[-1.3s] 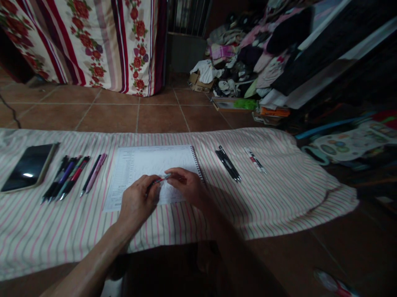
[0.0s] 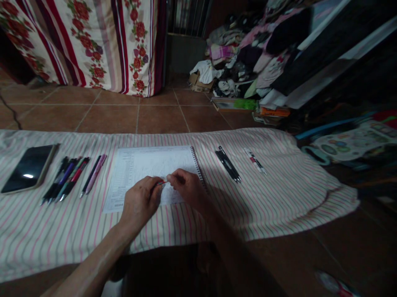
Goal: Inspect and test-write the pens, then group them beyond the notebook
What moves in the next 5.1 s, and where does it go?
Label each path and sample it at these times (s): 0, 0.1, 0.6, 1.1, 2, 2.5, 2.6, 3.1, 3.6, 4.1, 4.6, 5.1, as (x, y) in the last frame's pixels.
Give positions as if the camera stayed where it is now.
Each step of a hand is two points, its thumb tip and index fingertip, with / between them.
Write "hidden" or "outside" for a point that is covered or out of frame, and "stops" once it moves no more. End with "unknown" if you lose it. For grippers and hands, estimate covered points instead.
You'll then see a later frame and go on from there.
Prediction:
right hand: (168, 177)/(168, 183) (168, 176)/(170, 184) (167, 179)/(164, 174) (166, 178)/(167, 180) (166, 175)/(166, 178) (168, 175)/(165, 170) (168, 175)/(165, 170) (166, 175)/(168, 179) (167, 174)/(163, 170) stops

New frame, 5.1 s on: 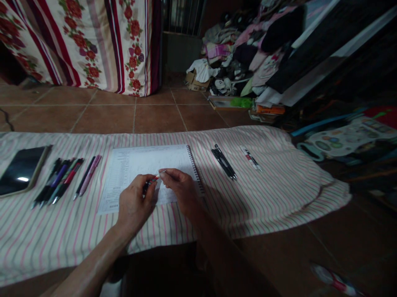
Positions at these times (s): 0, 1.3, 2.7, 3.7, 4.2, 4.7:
blue pen: (150, 182) (151, 183) (196, 144) (189, 152) (203, 160) (182, 139)
left hand: (154, 183)/(155, 180) (155, 184)/(156, 181) (161, 189)/(165, 182) (161, 186)/(165, 182) (161, 187)/(165, 177) (161, 188)/(164, 178)
right hand: (160, 174)/(158, 172) (160, 173)/(159, 174) (180, 155)/(180, 154) (172, 149)/(171, 149) (187, 152)/(187, 152) (161, 139)/(163, 138)

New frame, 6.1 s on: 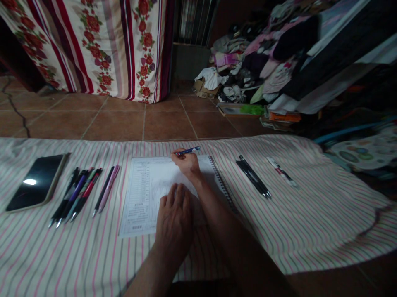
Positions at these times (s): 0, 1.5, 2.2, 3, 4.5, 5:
blue pen: (187, 152) (200, 151) (287, 193) (308, 193) (257, 174) (255, 173)
left hand: (184, 209)/(188, 192) (184, 209)/(189, 192) (161, 227)/(165, 216) (137, 246)/(137, 227) (139, 238)/(138, 221) (139, 236)/(138, 221)
right hand: (172, 154)/(171, 156) (184, 146)/(183, 144) (259, 194)/(254, 198) (299, 215)/(294, 202) (265, 183)/(261, 181) (265, 183)/(260, 178)

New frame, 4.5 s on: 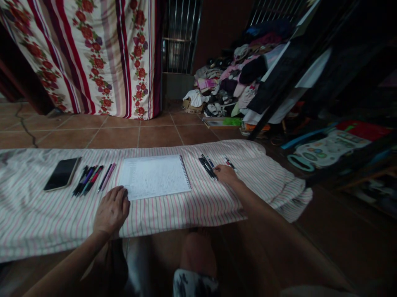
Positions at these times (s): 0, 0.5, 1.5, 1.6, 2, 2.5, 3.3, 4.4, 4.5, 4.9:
blue pen: (212, 166) (210, 165) (209, 164) (208, 163) (207, 163) (207, 160) (207, 162) (205, 159) (206, 163) (206, 163)
right hand: (216, 171)/(216, 171) (215, 170)/(214, 168) (210, 174)/(210, 172) (209, 174)/(210, 174) (209, 172)/(207, 171) (207, 168)/(207, 167) (209, 167)/(209, 166) (206, 166)/(204, 167) (206, 165)/(204, 167) unknown

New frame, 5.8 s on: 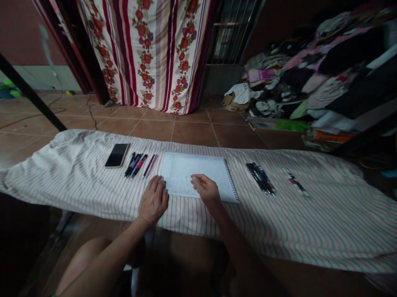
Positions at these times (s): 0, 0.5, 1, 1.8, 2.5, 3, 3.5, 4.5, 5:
red pen with black grip: (140, 165) (140, 165) (143, 162) (145, 159) (181, 166) (181, 171) (183, 173) stops
left hand: (165, 191)/(169, 185) (138, 168)/(139, 167) (142, 168)/(140, 170) (145, 164)/(142, 163) (183, 167)/(184, 167) (187, 174)/(184, 169) (190, 175)/(190, 169) stops
right hand: (194, 178)/(191, 178) (195, 177)/(193, 176) (200, 173)/(197, 174) (209, 170)/(206, 171) (207, 169)/(204, 170) (202, 171)/(200, 169) (202, 169)/(200, 170) (202, 169)/(201, 172) (204, 167)/(201, 171)

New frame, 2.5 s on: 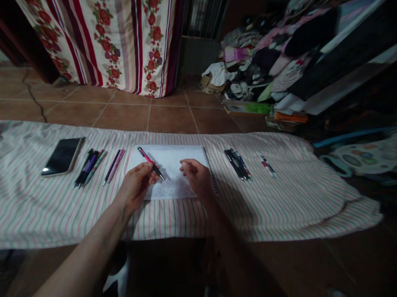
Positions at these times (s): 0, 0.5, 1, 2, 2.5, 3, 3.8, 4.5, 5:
red pen with black grip: (151, 163) (152, 171) (154, 172) stops
small silver pen tip: hidden hidden hidden hidden hidden hidden hidden (182, 166) (190, 162)
left hand: (153, 164)/(154, 165) (159, 172)/(155, 167) (164, 173)/(163, 165) stops
right hand: (183, 163)/(180, 164) (177, 168)/(175, 164) (177, 165)/(175, 166) (178, 164)/(177, 167) (180, 162)/(177, 166) (180, 164)/(177, 157) (180, 163)/(178, 168) (185, 162)/(182, 162) (192, 162)/(188, 160)

